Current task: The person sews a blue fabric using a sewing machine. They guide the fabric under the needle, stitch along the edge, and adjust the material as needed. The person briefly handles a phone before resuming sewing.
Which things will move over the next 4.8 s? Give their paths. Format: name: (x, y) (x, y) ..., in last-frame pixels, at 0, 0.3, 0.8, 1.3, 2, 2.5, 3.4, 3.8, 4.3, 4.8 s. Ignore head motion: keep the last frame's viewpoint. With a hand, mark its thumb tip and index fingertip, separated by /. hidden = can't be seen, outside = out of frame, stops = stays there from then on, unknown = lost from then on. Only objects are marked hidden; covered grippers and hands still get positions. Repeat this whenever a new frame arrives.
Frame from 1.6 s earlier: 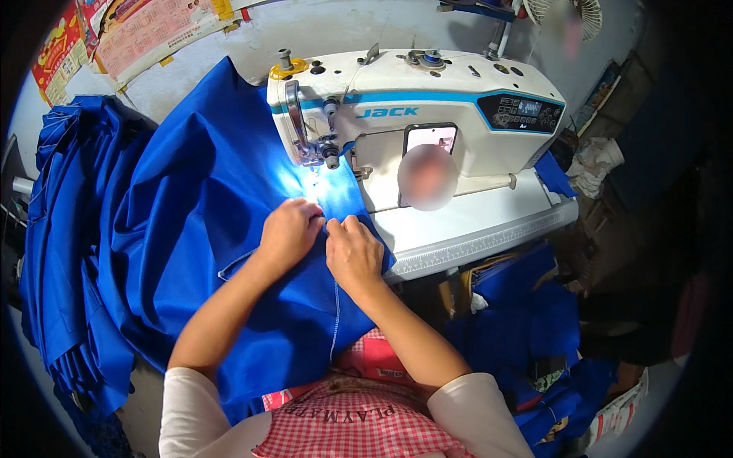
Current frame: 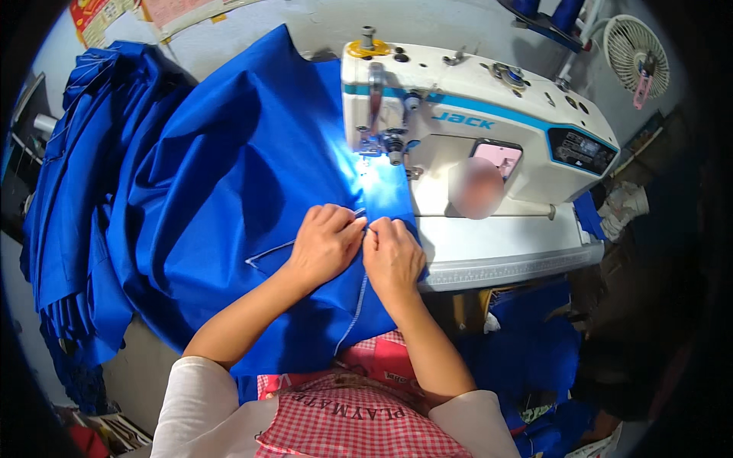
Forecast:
large blue fabric panel with pocket: (275, 200) (265, 201) (263, 197) (258, 192) (250, 202) (249, 204) (250, 200) (250, 203) (250, 198) (253, 197)
left hand: (356, 234)/(361, 220) (359, 233)/(364, 213) (355, 221)/(361, 202) (353, 195)/(357, 186) (319, 240)/(320, 231) (348, 222)/(352, 208) (351, 227)/(354, 218) (350, 219)/(356, 194) (353, 213)/(362, 197) (350, 220)/(361, 203)
right hand: (368, 229)/(374, 230) (370, 230)/(376, 232) (367, 220)/(373, 222) (370, 219)/(374, 211) (364, 258)/(367, 242) (358, 216)/(366, 212) (366, 197)/(377, 195) (366, 203)/(370, 202) (375, 199)/(374, 195) (371, 208)/(374, 205)

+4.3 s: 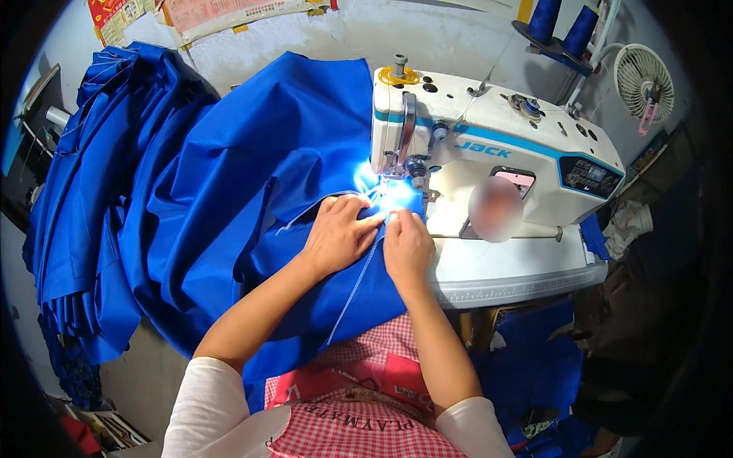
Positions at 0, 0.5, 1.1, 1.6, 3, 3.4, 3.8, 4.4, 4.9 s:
left hand: (373, 233)/(382, 217) (370, 239)/(381, 223) (380, 218)/(378, 213) (383, 214)/(379, 209) (380, 231)/(383, 209) (378, 225)/(382, 200) stops
right hand: (394, 220)/(393, 215) (390, 228)/(393, 226) (388, 235)/(397, 232) (387, 237)/(388, 222) (389, 218)/(389, 210) (412, 242)/(397, 220) (402, 254)/(393, 247) (396, 252)/(387, 246) (395, 253)/(386, 248)

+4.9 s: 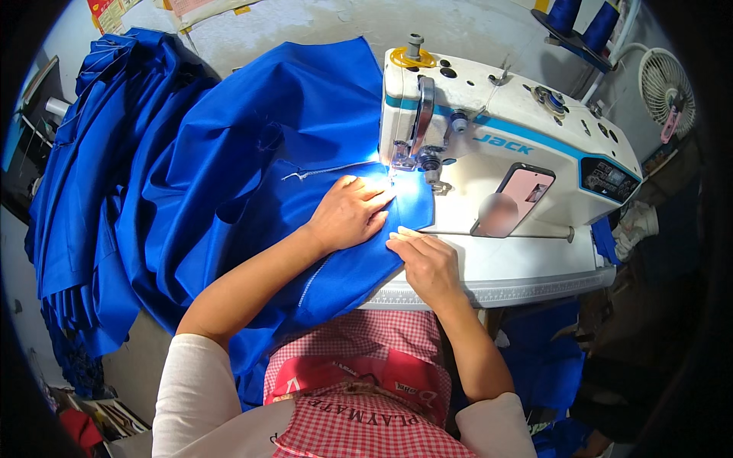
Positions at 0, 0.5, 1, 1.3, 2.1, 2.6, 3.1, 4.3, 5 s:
left hand: (382, 215)/(390, 195) (382, 212)/(392, 191) (379, 210)/(390, 190) (377, 213)/(391, 198) (376, 210)/(387, 192) (376, 205)/(378, 204) (192, 272)/(231, 312) (385, 227)/(393, 206) (381, 237)/(391, 202)
right hand: (402, 248)/(393, 242) (401, 247)/(392, 241) (398, 244)/(389, 238) (397, 243)/(388, 236) (398, 241)/(390, 233) (397, 239)/(391, 231) (402, 226)/(393, 222) (392, 245)/(390, 237) (397, 226)/(392, 223)

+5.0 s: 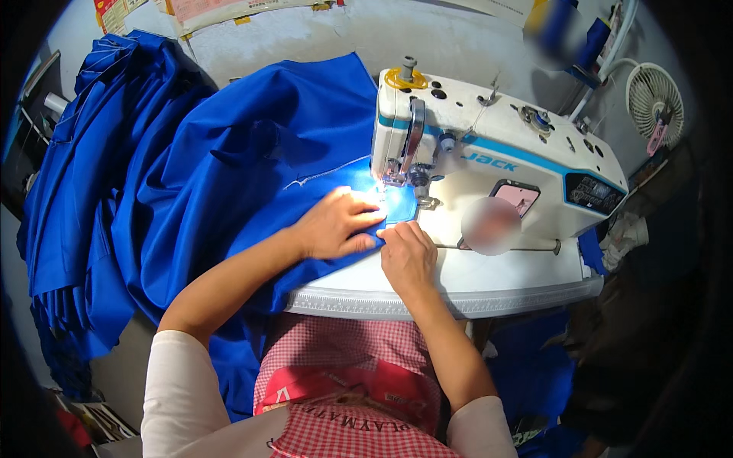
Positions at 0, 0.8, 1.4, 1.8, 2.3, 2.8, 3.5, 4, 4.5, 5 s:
large blue fabric panel with pocket: (258, 195) (254, 193) (259, 185) (253, 182) (257, 199) (271, 235) (269, 239) (262, 225) stops
left hand: (373, 250)/(382, 216) (354, 243)/(375, 228) (358, 212)/(376, 204) (360, 212)/(374, 204) (371, 219)/(379, 209) (379, 239)/(387, 220) (380, 245)/(384, 227) (376, 234)/(383, 218) (372, 260)/(387, 236) (375, 242)/(385, 215)
right hand: (389, 239)/(384, 236) (384, 240)/(385, 236) (387, 229)/(388, 219) (329, 306)/(319, 299) (287, 356)/(285, 337) (381, 307)/(401, 282) (387, 293)/(386, 286) (384, 276)/(384, 276) (385, 266)/(384, 261) (388, 245)/(384, 236)

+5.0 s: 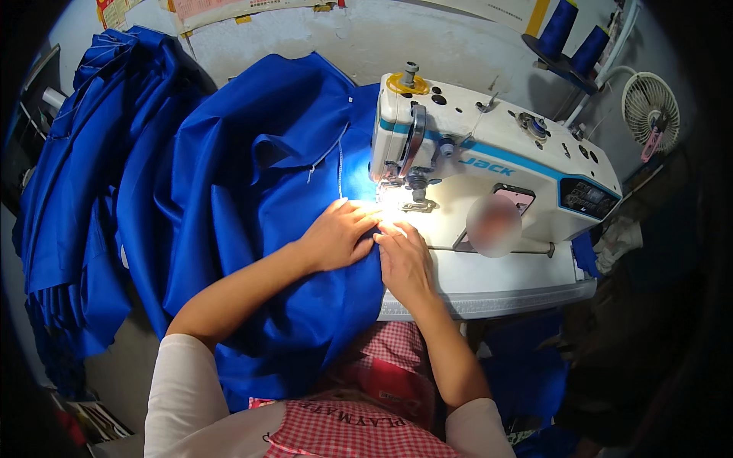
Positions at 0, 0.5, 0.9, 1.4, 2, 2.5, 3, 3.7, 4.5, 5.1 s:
large blue fabric panel with pocket: (254, 223) (255, 222) (256, 224) (262, 222) (260, 242) (274, 259) (265, 248) (255, 244) (256, 230) (264, 213)
left hand: (371, 243)/(381, 217) (366, 255)/(371, 231) (360, 255)/(374, 229) (363, 216)/(372, 200) (312, 389)/(305, 382) (375, 378)/(378, 355) (300, 242)/(301, 217) (364, 268)/(373, 246) (366, 224)/(372, 211) (352, 224)/(356, 220)
right hand: (384, 246)/(381, 237) (384, 243)/(381, 234) (385, 238)/(379, 225) (384, 237)/(382, 220) (354, 326)/(349, 315) (372, 334)/(374, 340) (361, 334)/(367, 354) (375, 312)/(361, 304) (384, 268)/(367, 264) (369, 283)/(352, 268)

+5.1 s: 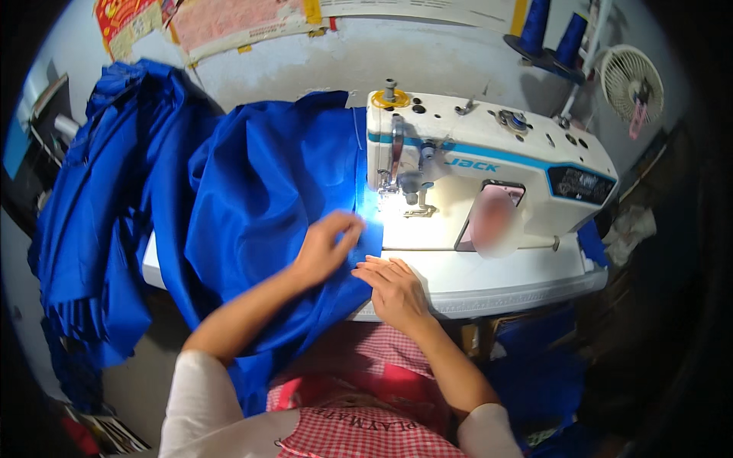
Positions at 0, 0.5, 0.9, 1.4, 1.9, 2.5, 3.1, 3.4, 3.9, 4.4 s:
large blue fabric panel with pocket: (269, 229) (263, 237) (261, 240) (278, 248) (261, 277) (261, 265) (267, 323) (301, 293) (281, 277) (272, 264)
left hand: (351, 233)/(354, 229) (295, 357)/(275, 342) (271, 362)/(266, 358) (243, 379)/(239, 376) (249, 368)/(246, 341) (177, 358)/(180, 357) outside (270, 433)/(301, 399) (297, 258)/(319, 239) (219, 337)/(211, 335)
right hand: (372, 287)/(354, 274) (294, 349)/(296, 344) (288, 373)/(280, 365) (330, 353)/(329, 348) (378, 321)/(373, 322) (324, 332)/(324, 333) (343, 381)/(339, 375) (356, 433)/(365, 430) (344, 419)/(341, 410) (342, 409)/(348, 403)

